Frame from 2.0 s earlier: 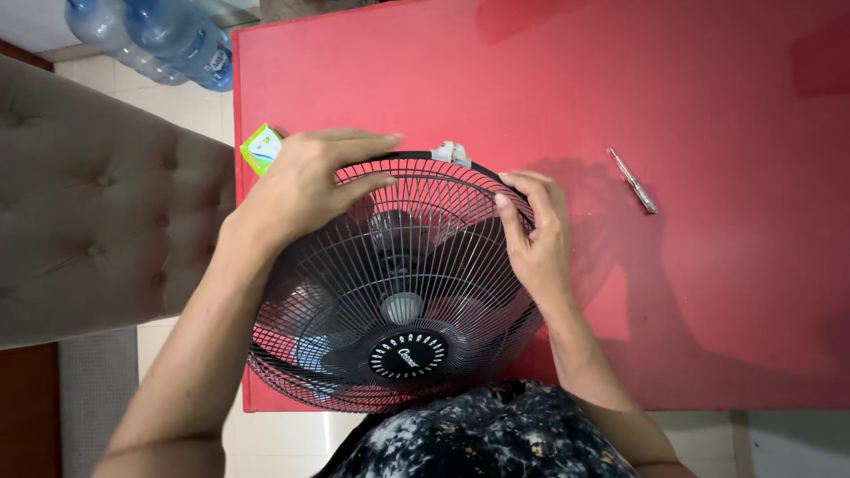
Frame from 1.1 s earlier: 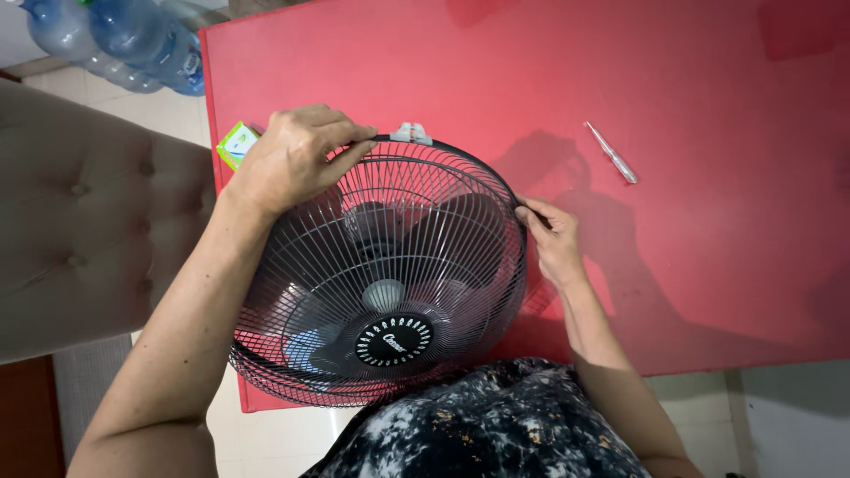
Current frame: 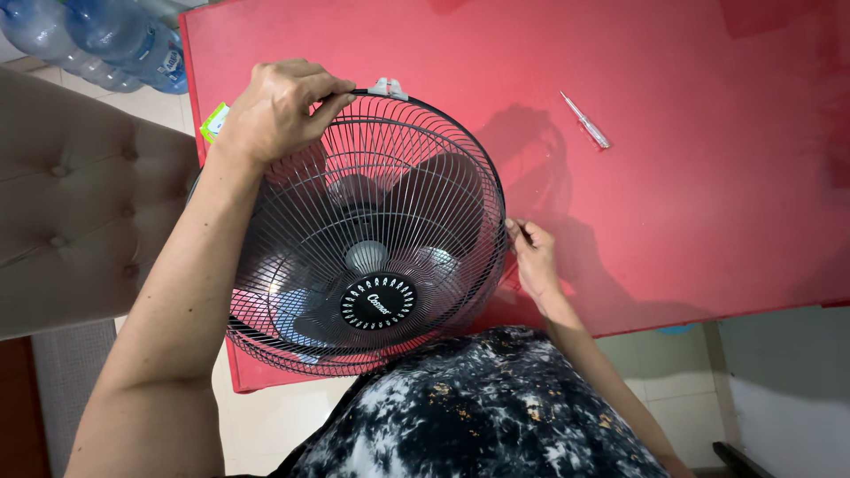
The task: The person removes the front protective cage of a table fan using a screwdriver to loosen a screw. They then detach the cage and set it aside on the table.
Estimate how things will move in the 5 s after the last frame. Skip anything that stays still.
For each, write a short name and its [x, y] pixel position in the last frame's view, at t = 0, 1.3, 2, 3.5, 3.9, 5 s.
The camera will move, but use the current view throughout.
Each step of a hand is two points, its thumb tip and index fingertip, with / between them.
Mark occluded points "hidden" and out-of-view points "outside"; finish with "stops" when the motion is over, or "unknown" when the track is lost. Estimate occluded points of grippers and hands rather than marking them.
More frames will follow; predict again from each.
black wire front fan cage with logo badge: [365, 250] [348, 263] [349, 264] [364, 262] [363, 252] [363, 232]
black fan rim ring with grey clip: [388, 90] [391, 102] [395, 110] [410, 111] [415, 93] [391, 65]
left hand: [346, 95]/[343, 89] [349, 111]/[347, 101] [347, 115]/[349, 106] [226, 146]/[210, 111] [202, 276]/[194, 261] [216, 286]/[217, 273]
right hand: [509, 225]/[502, 226] [430, 199]/[411, 187] [432, 183]/[428, 177] [451, 136]/[445, 120] [459, 123]/[459, 107] [426, 82]/[423, 70]

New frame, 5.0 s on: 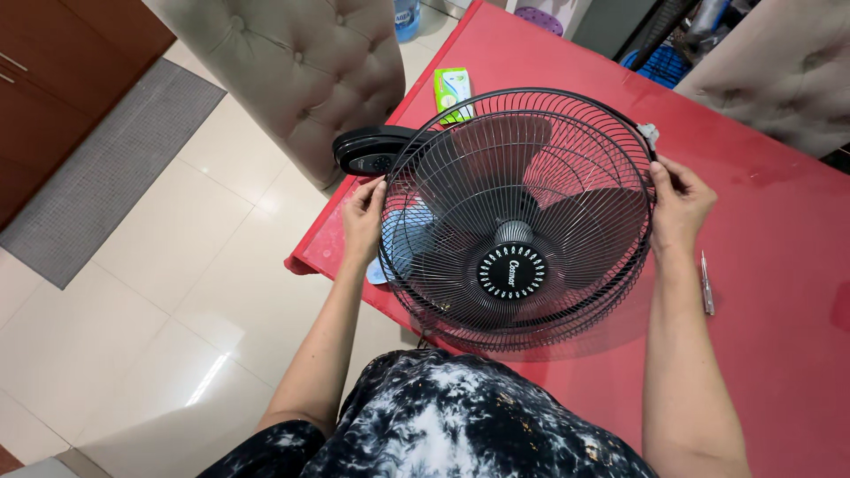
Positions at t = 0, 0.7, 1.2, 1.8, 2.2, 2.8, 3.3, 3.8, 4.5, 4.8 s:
black wire front fan cage with logo badge: [515, 232] [521, 240] [527, 231] [520, 207] [507, 193] [504, 193] [496, 187] [498, 194] [624, 248] [684, 313]
black fan rim ring with grey clip: [647, 137] [668, 148] [697, 142] [566, 152] stops
left hand: [383, 184]/[387, 176] [379, 220]/[378, 210] [381, 232]/[384, 225] [380, 245]/[388, 235] [387, 261]/[406, 263] [391, 260]/[409, 256] [380, 255]/[396, 255] [374, 241]/[383, 235] [516, 306]/[467, 259] [603, 343]/[544, 275]
right hand: [655, 166]/[659, 156] [656, 194]/[661, 184] [664, 217]/[668, 206] [642, 243]/[635, 236] [612, 264]/[597, 262] [607, 262]/[588, 259] [612, 253]/[582, 259] [620, 243]/[592, 243] [745, 313]/[718, 311] [802, 379]/[782, 374]

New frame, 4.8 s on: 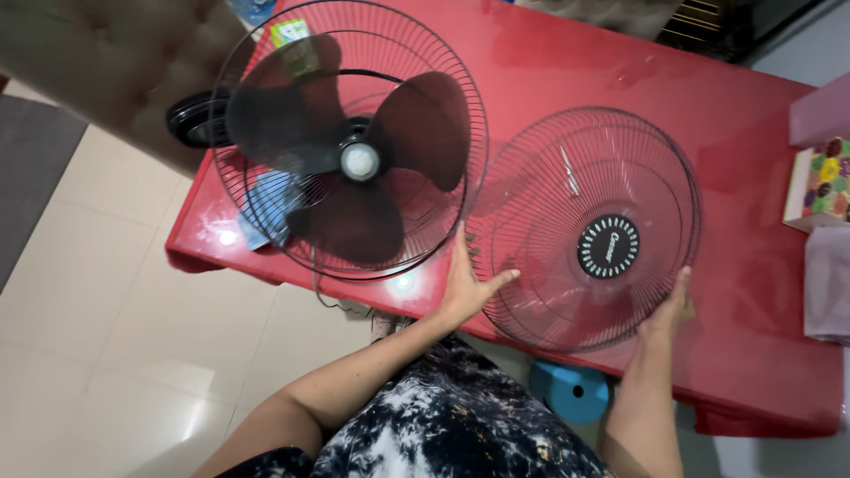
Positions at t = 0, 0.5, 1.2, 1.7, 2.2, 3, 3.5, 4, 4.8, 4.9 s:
black wire front fan cage with logo badge: [587, 232] [609, 254] [612, 254] [652, 284] stops
black fan rim ring with grey clip: [396, 80] [396, 80] [396, 80] [396, 80] [454, 107] [512, 63] [534, 50] [560, 52] [587, 47] [591, 51]
left hand: [517, 276]/[457, 222] [537, 275]/[490, 232] [541, 278]/[501, 234] [340, 183]/[337, 167] [256, 188]/[260, 185] [251, 191]/[259, 185] [246, 179]/[255, 178] [270, 175]/[263, 165] [289, 105]/[273, 95] [292, 100]/[275, 81]
right hand: [688, 269]/[675, 268] [708, 283]/[702, 292] [702, 258]/[719, 276] [525, 191]/[529, 186] [508, 186]/[505, 184] [535, 189]/[533, 182] [546, 160]/[537, 164] [551, 149]/[544, 146] [543, 140]/[553, 136] [541, 140]/[552, 132]

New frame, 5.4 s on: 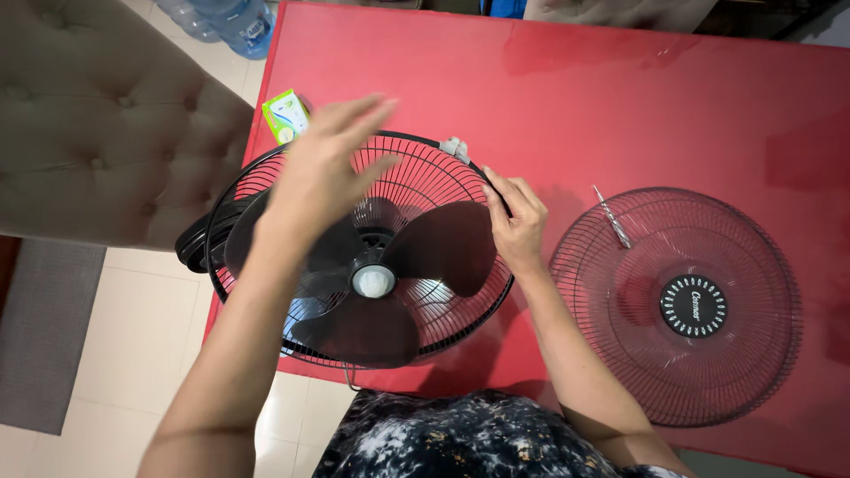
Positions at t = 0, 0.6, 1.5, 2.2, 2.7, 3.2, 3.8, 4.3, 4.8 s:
black wire front fan cage with logo badge: [677, 307] [677, 307] [665, 299] [673, 300] [680, 299] [661, 299] stops
black fan rim ring with grey clip: [454, 150] [455, 140] [462, 130] [462, 132] [460, 133] [454, 135] [462, 120] [470, 115] [473, 117]
small clear-handled screwdriver: [612, 219] [612, 219] [599, 211] [589, 211] [578, 229] [553, 218] [518, 157] [498, 182] [497, 185]
left hand: [392, 167]/[385, 107] [442, 156]/[451, 138] [449, 158]/[460, 127] [447, 153]/[457, 125] [443, 153]/[454, 123] [442, 155]/[452, 123] [449, 168]/[448, 136] [450, 166]/[444, 148] [450, 168]/[445, 151]
right hand: [486, 187]/[487, 166] [600, 196]/[607, 190] [584, 196]/[595, 184] [596, 206]/[607, 202] [581, 237]/[594, 215] [559, 219]/[560, 214] [516, 170]/[512, 163] [498, 188]/[489, 173] [493, 191]/[483, 176]

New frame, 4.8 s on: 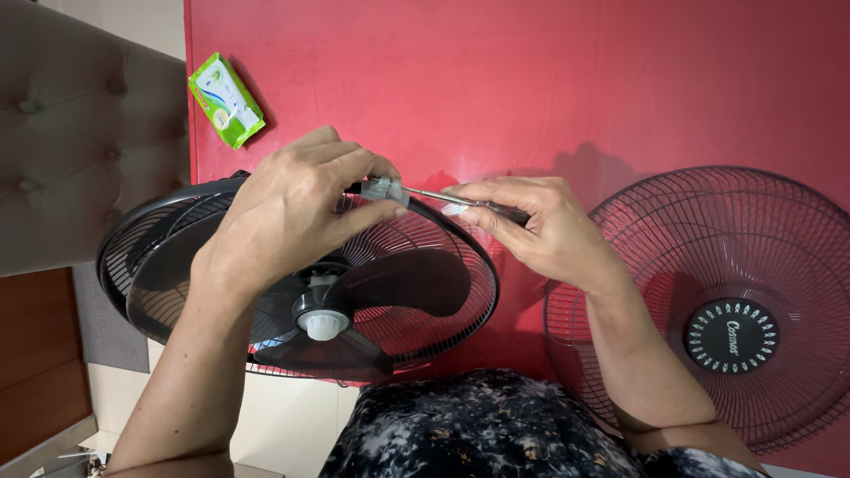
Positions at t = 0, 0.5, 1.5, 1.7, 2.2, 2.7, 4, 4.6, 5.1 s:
black fan rim ring with grey clip: [384, 190] [384, 191] [381, 193] [382, 194] [376, 193] [373, 203] [371, 182] [377, 169] [376, 186]
small clear-handled screwdriver: [471, 203] [463, 203] [460, 207] [454, 210] [456, 211] [449, 212] [487, 256] stops
left hand: [393, 207]/[381, 181] [393, 210]/[384, 177] [390, 213]/[383, 181] [392, 215]/[385, 180] [388, 215]/[375, 184] [385, 223]/[373, 195] [369, 201]/[370, 167] [367, 196]/[359, 158] [377, 209]/[371, 179]
right hand: [466, 215]/[450, 193] [468, 210]/[452, 191] [462, 213]/[458, 202] [462, 212]/[451, 216] [458, 219]/[464, 207] [459, 218]/[456, 199] [465, 195]/[457, 168] [443, 205]/[439, 186] [432, 222]/[432, 202]

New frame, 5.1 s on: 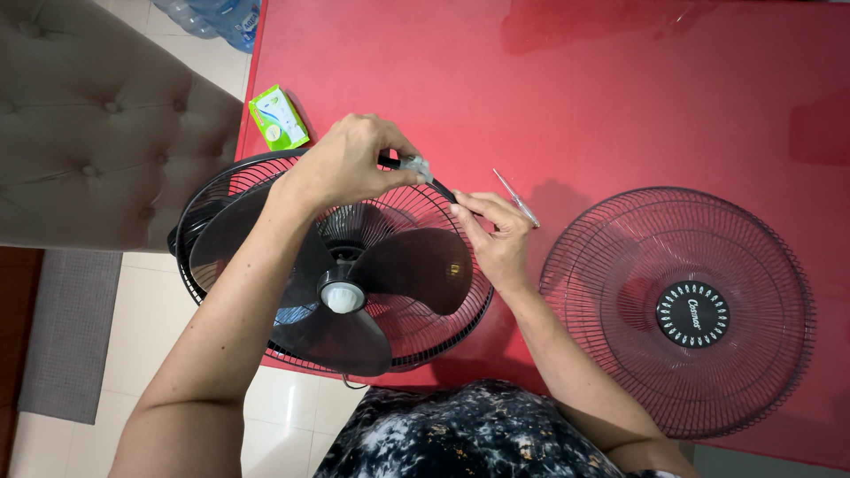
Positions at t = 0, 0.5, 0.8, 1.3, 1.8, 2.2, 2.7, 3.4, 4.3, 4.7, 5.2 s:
black fan rim ring with grey clip: [417, 169] [419, 179] [421, 182] [422, 184] [422, 188] [421, 187] [421, 191] [418, 189] [415, 188] [405, 182] [400, 182]
small clear-handled screwdriver: [518, 200] [518, 200] [507, 181] [497, 148] [492, 143] [484, 164] [498, 138] [488, 138] [482, 141] [508, 146] [483, 156]
left hand: [418, 181]/[416, 159] [423, 191]/[417, 174] [425, 195]/[420, 175] [427, 198]/[425, 180] [428, 201]/[424, 182] [429, 200]/[427, 185] [427, 206]/[427, 186] [424, 207]/[422, 186] [418, 205]/[420, 185] [402, 202]/[411, 180] [398, 198]/[409, 176]
right hand: [455, 207]/[457, 189] [513, 195]/[518, 190] [507, 208]/[519, 200] [498, 215]/[488, 209] [490, 214]/[483, 210] [486, 226]/[475, 234] [493, 224]/[488, 213] [482, 229]/[473, 201] [479, 231]/[475, 205] [495, 221]/[493, 199] [481, 216]/[472, 192]

